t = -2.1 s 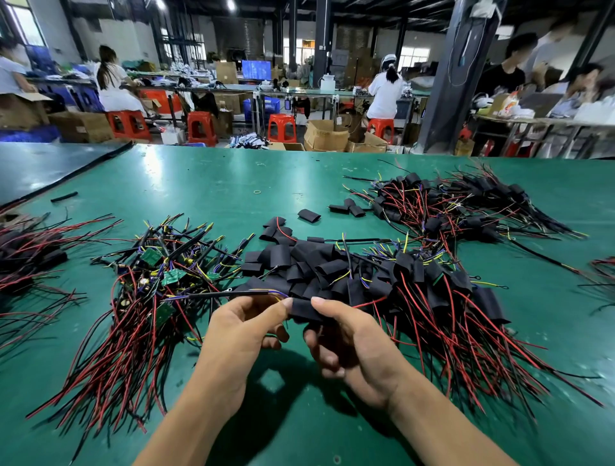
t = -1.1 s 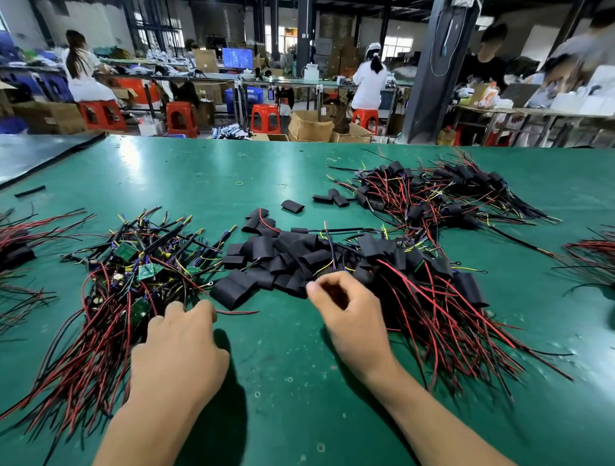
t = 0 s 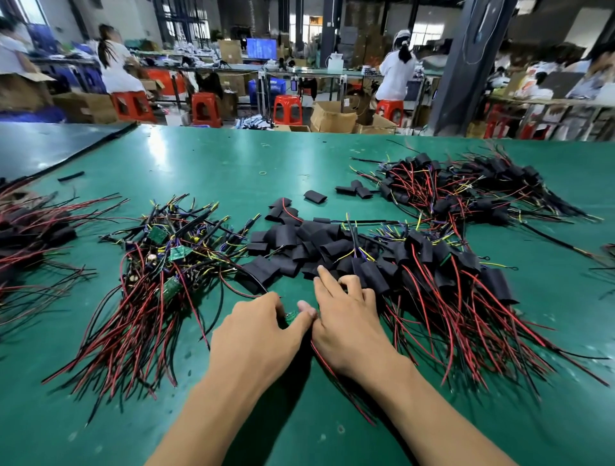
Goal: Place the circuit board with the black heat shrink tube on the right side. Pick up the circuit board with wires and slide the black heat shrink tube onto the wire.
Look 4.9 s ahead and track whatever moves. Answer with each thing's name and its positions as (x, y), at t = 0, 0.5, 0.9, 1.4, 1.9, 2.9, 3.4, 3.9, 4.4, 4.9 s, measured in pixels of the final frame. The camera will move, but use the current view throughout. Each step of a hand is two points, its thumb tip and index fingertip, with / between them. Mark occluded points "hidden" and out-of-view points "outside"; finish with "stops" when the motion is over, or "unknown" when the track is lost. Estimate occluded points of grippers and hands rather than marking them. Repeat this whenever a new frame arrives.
circuit board with wires: (291, 320) (323, 332) (324, 328) (300, 278) (251, 264) (247, 261) (255, 264) (301, 269) (318, 275) (311, 268)
black heat shrink tube: hidden (345, 290) (335, 304) (350, 287) (367, 264) (375, 251) (381, 251) (368, 255) (345, 270) (340, 267)
left hand: (312, 299)/(283, 319) (320, 297)/(292, 328) (319, 313)/(310, 319) (296, 277)/(282, 270) (248, 266)/(236, 251) (247, 265)/(236, 257) (253, 268)/(243, 260) (291, 272)/(288, 264) (303, 268)/(301, 272) (297, 264)/(298, 268)
right hand: (304, 302)/(315, 274) (330, 289)/(328, 277) (320, 313)/(314, 293) (325, 284)/(338, 275) (357, 252)/(352, 261) (374, 242)/(360, 249) (381, 239)/(364, 250) (360, 249)/(356, 255) (334, 268)/(326, 261) (329, 270)/(320, 269)

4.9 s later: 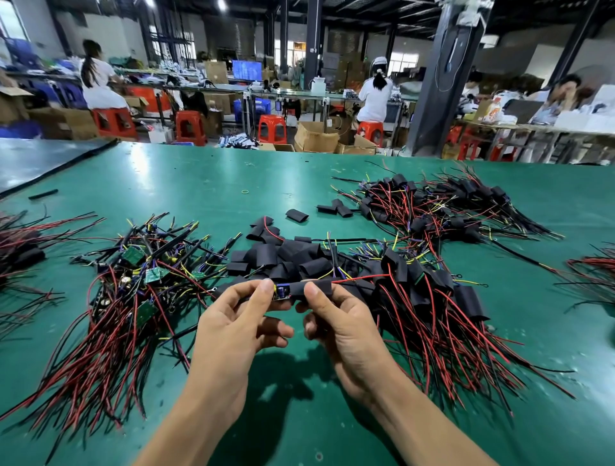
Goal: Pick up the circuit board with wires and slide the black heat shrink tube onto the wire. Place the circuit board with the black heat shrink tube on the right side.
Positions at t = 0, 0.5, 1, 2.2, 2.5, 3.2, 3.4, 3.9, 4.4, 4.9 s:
circuit board with wires: (282, 291) (280, 291) (284, 288) (288, 306) (363, 261) (393, 259) (369, 275) stops
black heat shrink tube: (310, 289) (304, 291) (308, 287) (296, 308) (363, 261) (393, 259) (369, 275) stops
black heat shrink tube: hidden hidden hidden hidden hidden (225, 298) (225, 298) (225, 298) (223, 303) (245, 319)
left hand: (271, 286)/(273, 289) (274, 285)/(278, 293) (276, 288)/(290, 277) (269, 294)/(270, 273) (260, 302)/(258, 284) (193, 308)/(164, 276) (188, 300)/(181, 289) (185, 304)/(179, 292) (168, 299)/(157, 270) (193, 270)/(175, 247)
right hand: (303, 291)/(296, 290) (298, 295)/(286, 291) (294, 294)/(292, 285) (296, 300)/(288, 297) (369, 259)/(360, 262) (403, 257)/(365, 258) (335, 273)/(325, 280) (275, 329)/(272, 316) (230, 321)/(226, 295) (247, 330)/(258, 325)

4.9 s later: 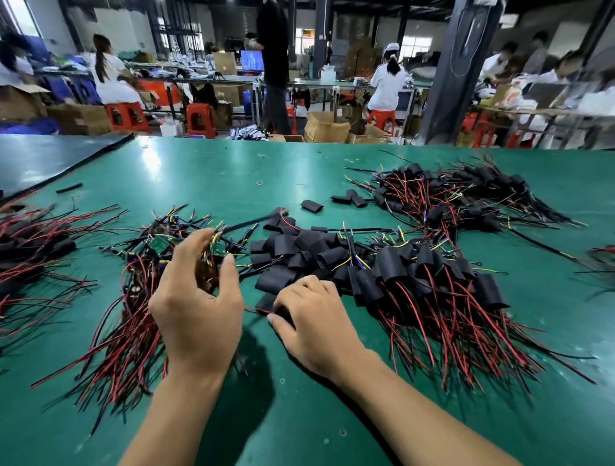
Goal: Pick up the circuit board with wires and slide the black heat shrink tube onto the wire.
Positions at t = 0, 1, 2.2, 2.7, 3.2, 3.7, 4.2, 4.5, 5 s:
circuit board with wires: (213, 250) (231, 296) (293, 314) (299, 306) (337, 280) (321, 282) (312, 295) (252, 273) (256, 274)
black heat shrink tube: (270, 305) (305, 321) (313, 328) (319, 316) (361, 295) (338, 312) (347, 304) (361, 298) (344, 293)
left hand: (224, 257)/(207, 235) (257, 286)/(237, 288) (287, 307)/(296, 281) (296, 298)/(297, 289) (294, 287)/(294, 276) (312, 281)/(313, 271) (298, 290)/(299, 286) (246, 270)/(247, 269) (259, 273)/(249, 270)
right hand: (272, 315)/(282, 311) (291, 327)/(300, 304) (301, 334)/(290, 302) (323, 313)/(305, 299) (338, 284)/(338, 273) (323, 294)/(311, 277) (319, 309)/(322, 284) (338, 295)/(345, 283) (325, 298)/(327, 275)

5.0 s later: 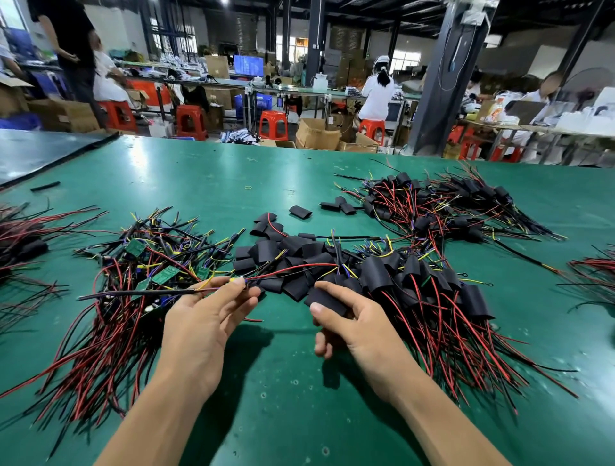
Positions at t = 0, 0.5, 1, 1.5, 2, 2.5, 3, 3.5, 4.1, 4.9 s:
circuit board with wires: (236, 282) (224, 281) (223, 282) (227, 281) (229, 281) (229, 280) (300, 290) (295, 292) (301, 293) (302, 295)
black heat shrink tube: (328, 303) (348, 287) (347, 289) (350, 287) (349, 287) (347, 287) (340, 290) (326, 302) (323, 301) (304, 296)
left hand: (240, 281)/(230, 278) (221, 278)/(219, 279) (220, 282)/(218, 280) (223, 279)/(220, 278) (225, 281)/(224, 280) (227, 280)/(223, 278) (285, 292)/(293, 286) (287, 289)/(290, 283) (296, 286)/(304, 286) (291, 297)/(290, 292)
right hand: (308, 308)/(311, 284) (332, 287)/(333, 277) (326, 296)/(330, 276) (329, 291)/(334, 276) (328, 292)/(331, 276) (323, 297)/(326, 278) (318, 302)/(319, 286) (304, 318)/(302, 296) (299, 315)/(297, 294) (312, 298)/(299, 297)

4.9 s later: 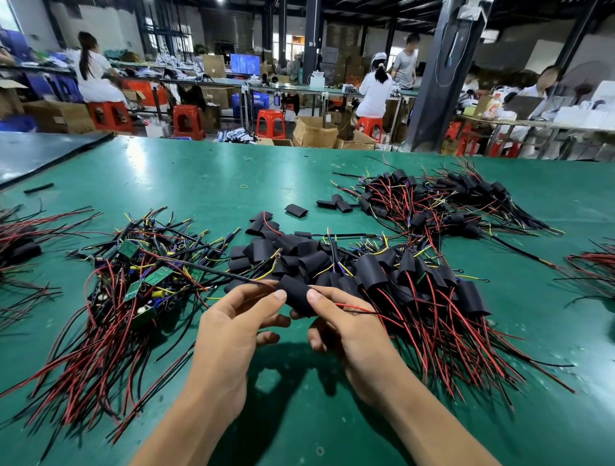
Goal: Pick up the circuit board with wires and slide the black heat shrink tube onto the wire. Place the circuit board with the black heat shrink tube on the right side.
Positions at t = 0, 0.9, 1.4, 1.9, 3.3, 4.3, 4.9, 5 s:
circuit board with wires: (296, 294) (394, 266) stops
black heat shrink tube: (298, 295) (394, 266) stops
circuit board with wires: hidden hidden hidden (231, 320) (235, 260) (200, 258) (190, 256) (194, 257)
black heat shrink tube: hidden hidden hidden hidden (321, 298) (337, 276) stops
left hand: (285, 296)/(283, 291) (220, 307)/(219, 289) (183, 314)/(190, 286) (244, 314)/(231, 300) (218, 262)/(224, 248) (189, 261)/(193, 253) (181, 260)/(184, 253) (183, 260)/(186, 253)
right hand: (305, 297)/(294, 296) (419, 254)/(373, 265) (294, 318)/(293, 314) (290, 321)/(288, 317) (319, 306)/(325, 286) (336, 285)/(352, 264) (331, 289)/(348, 265) (331, 289)/(347, 266)

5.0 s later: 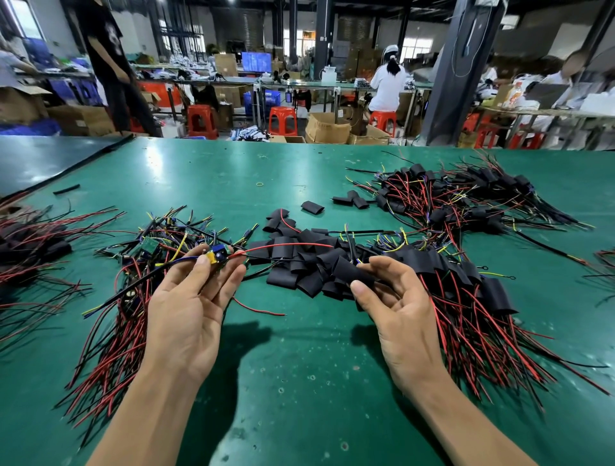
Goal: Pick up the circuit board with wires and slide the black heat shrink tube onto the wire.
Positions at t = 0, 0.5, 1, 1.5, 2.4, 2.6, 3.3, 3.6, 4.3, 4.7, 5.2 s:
circuit board with wires: (217, 255) (228, 260) (267, 272) (298, 282) (308, 283) (311, 284) (302, 288) (302, 292) (304, 287) (311, 296) (317, 288)
black heat shrink tube: (354, 274) (357, 270) (335, 283) (331, 285) (337, 284) (341, 282) (333, 288) (330, 291) (333, 290) (331, 298) (335, 292)
left hand: (207, 258)/(210, 251) (217, 261)/(221, 254) (256, 267)/(260, 270) (291, 280)/(296, 280) (300, 287)/(304, 282) (304, 289)/(311, 287) (296, 291)/(306, 292) (298, 289)/(310, 288) (297, 282)/(311, 279) (304, 290)/(318, 292) (316, 294)/(318, 293)
right hand: (352, 287)/(367, 263) (356, 283)/(374, 259) (342, 293)/(363, 259) (341, 294)/(339, 270) (340, 293)/(340, 276) (343, 292)/(340, 278) (333, 298)/(332, 277) (328, 302)/(330, 281) (328, 296)/(327, 287) (326, 294)/(313, 286) (336, 290)/(311, 295)

